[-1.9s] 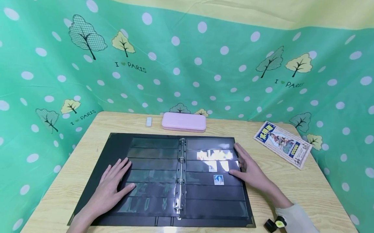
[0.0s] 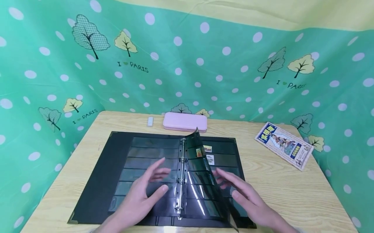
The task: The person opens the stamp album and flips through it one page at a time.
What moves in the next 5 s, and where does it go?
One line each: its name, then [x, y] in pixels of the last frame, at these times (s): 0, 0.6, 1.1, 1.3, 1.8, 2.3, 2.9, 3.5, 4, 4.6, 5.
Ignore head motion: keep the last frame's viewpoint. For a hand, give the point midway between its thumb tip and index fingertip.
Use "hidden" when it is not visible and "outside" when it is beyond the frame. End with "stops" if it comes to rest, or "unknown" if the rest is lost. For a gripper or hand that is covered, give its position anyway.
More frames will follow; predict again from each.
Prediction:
black stamp album page: [205, 180] [194, 176] [187, 176] [182, 174] [164, 169] [161, 168] [160, 167] [150, 167] [146, 171] [148, 175] [150, 175]
left hand: [165, 173] [179, 170] [172, 171] [163, 167] [139, 157] [138, 156] [138, 152] [119, 151] [115, 157] [119, 165] [124, 168]
right hand: [223, 179] [222, 176] [221, 175] [229, 173] [229, 164] [228, 165] [227, 172] [227, 172] unknown

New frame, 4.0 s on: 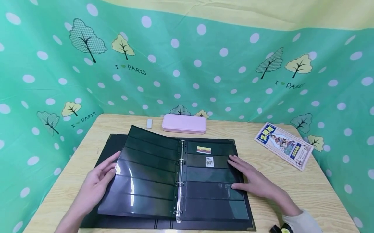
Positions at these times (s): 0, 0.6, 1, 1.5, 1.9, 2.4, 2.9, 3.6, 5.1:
left hand: [114, 160] [118, 168] [123, 171] [124, 175] stops

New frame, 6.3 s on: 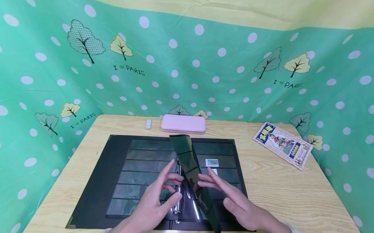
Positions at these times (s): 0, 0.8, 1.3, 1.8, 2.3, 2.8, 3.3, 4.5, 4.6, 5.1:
black stamp album page: [195, 179] [180, 179] [168, 176] [161, 171] [159, 169] [149, 170] [144, 173] [146, 177] stops
left hand: [176, 176] [163, 173] [147, 164] [141, 159] [137, 156] [122, 155] [114, 158] [122, 166] [122, 168] [124, 172]
right hand: [213, 180] [222, 175] [222, 166] [219, 179] stops

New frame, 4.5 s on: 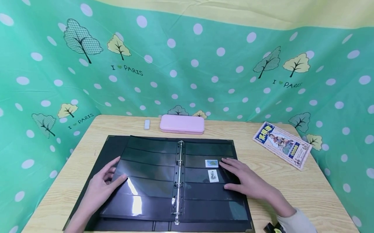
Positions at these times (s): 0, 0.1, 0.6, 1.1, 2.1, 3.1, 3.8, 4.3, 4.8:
black stamp album page: [213, 180] [213, 180] [213, 180] [213, 180] [212, 182] [214, 177] [214, 176] [204, 185] [187, 179]
left hand: [120, 167] [120, 169] [123, 173] [123, 173] [123, 172] [124, 172] [136, 168] [161, 175] [174, 171]
right hand: [220, 175] [220, 173] [225, 160] [224, 160] [223, 161] [234, 171] [234, 173] [218, 181] [207, 181]

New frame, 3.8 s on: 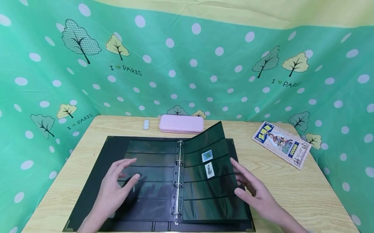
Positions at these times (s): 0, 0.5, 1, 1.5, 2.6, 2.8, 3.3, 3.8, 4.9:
black stamp album page: [210, 176] [202, 181] [187, 176] [183, 178] [158, 175] [157, 173] [149, 171] [141, 177] [145, 179]
left hand: [135, 168] [160, 175] [173, 171] [171, 173] [131, 162] [134, 161] [123, 155] [107, 166] [119, 173]
right hand: [233, 173] [217, 181] [206, 180] [208, 179] [221, 179] [219, 187] [219, 188] unknown

